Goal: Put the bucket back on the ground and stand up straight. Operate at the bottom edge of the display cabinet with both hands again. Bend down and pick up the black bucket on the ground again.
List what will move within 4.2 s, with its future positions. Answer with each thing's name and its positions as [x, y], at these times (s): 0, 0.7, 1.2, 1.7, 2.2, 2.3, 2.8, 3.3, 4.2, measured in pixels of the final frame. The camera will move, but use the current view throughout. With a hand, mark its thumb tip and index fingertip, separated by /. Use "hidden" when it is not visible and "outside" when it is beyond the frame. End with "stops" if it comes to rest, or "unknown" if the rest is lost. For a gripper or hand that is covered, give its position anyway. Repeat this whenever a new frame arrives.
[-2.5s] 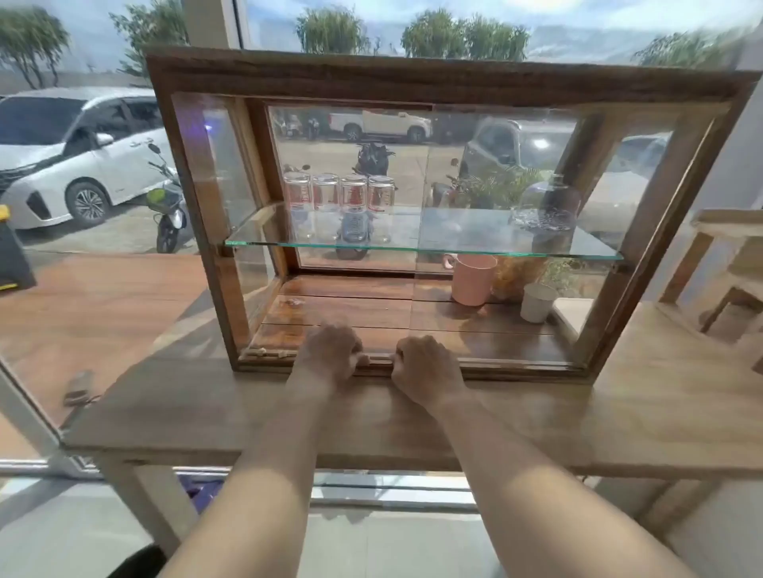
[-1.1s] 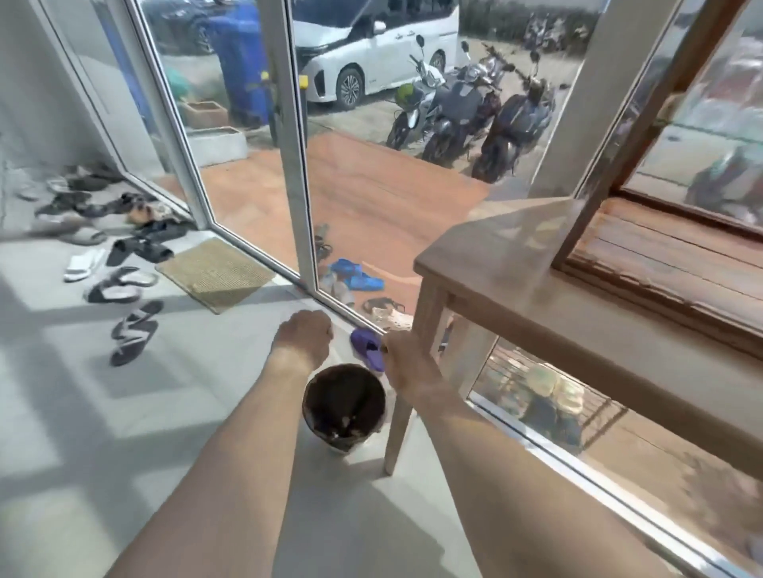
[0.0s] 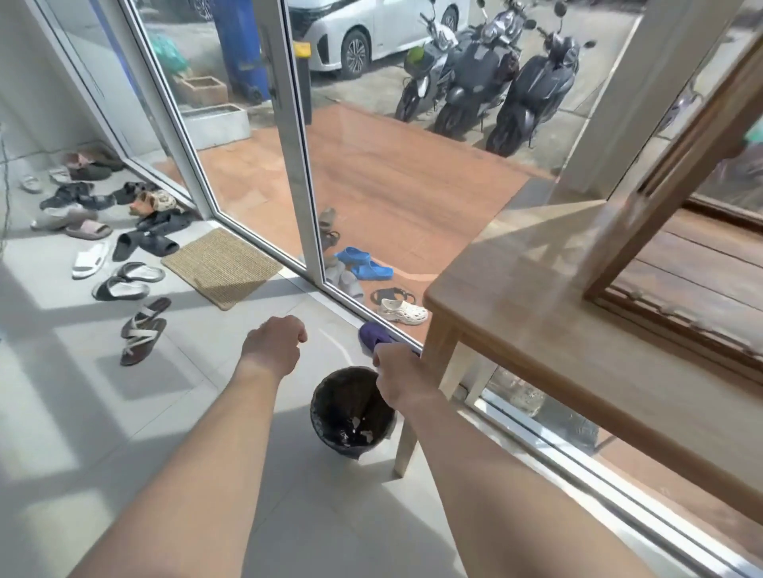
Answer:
left hand: [283, 343]/[302, 338] [609, 316]/[608, 308] [716, 317]/[726, 308] [716, 307]/[728, 305] [541, 297]/[525, 285] [457, 288]/[457, 282] [309, 319]/[303, 320] [293, 328]/[311, 323] [547, 256]/[554, 260]
right hand: [386, 370]/[379, 368] outside outside outside [608, 333]/[606, 336] [535, 310]/[525, 317] [373, 330]/[361, 331] [379, 336]/[370, 331] [735, 339]/[695, 332]

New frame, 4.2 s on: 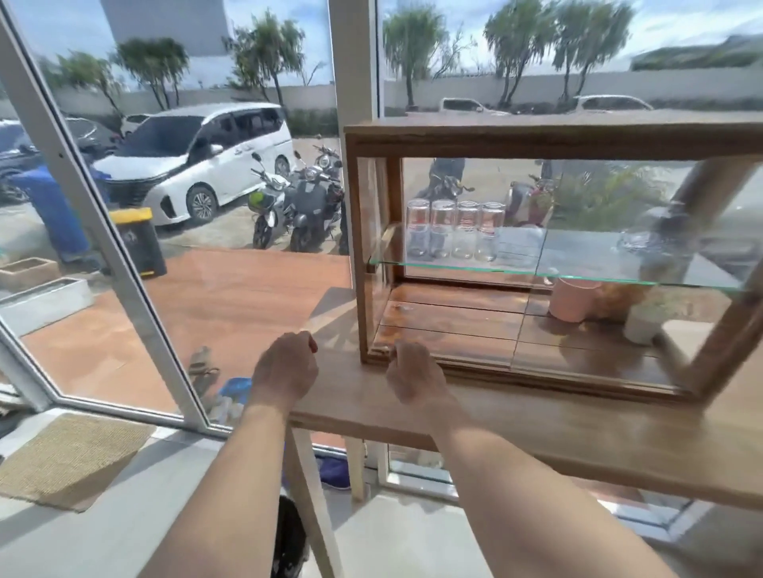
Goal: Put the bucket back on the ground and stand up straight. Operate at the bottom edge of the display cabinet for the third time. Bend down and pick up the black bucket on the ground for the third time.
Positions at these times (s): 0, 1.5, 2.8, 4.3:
left hand: [302, 351]/[313, 350] [336, 359]/[340, 357] [178, 505]/[195, 494] [436, 370]/[443, 367]
right hand: [402, 362]/[392, 365] [398, 362]/[384, 363] [247, 478]/[246, 469] [647, 308]/[631, 314]

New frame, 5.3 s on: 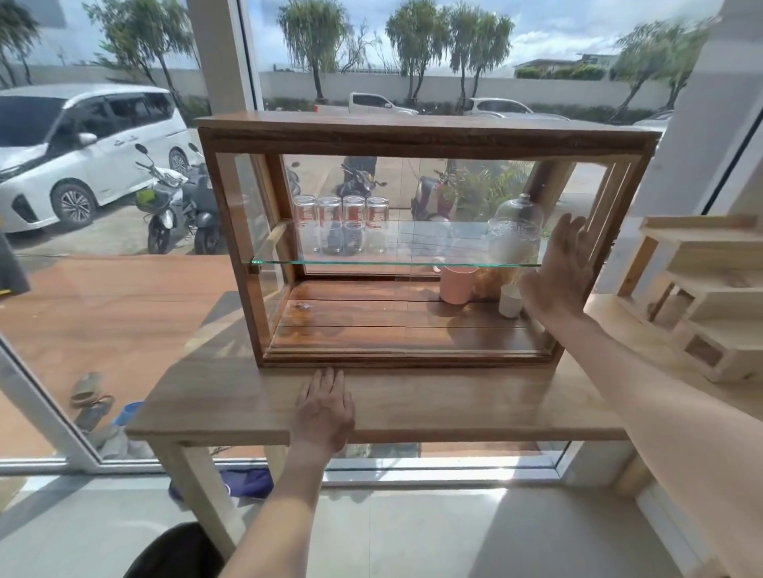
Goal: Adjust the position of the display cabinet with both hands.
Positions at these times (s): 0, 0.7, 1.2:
sliding glass cabinet door: [491, 256] [388, 255] [340, 256]
right hand: [535, 278]/[567, 215] [421, 288]/[417, 223] [401, 275]/[405, 214]

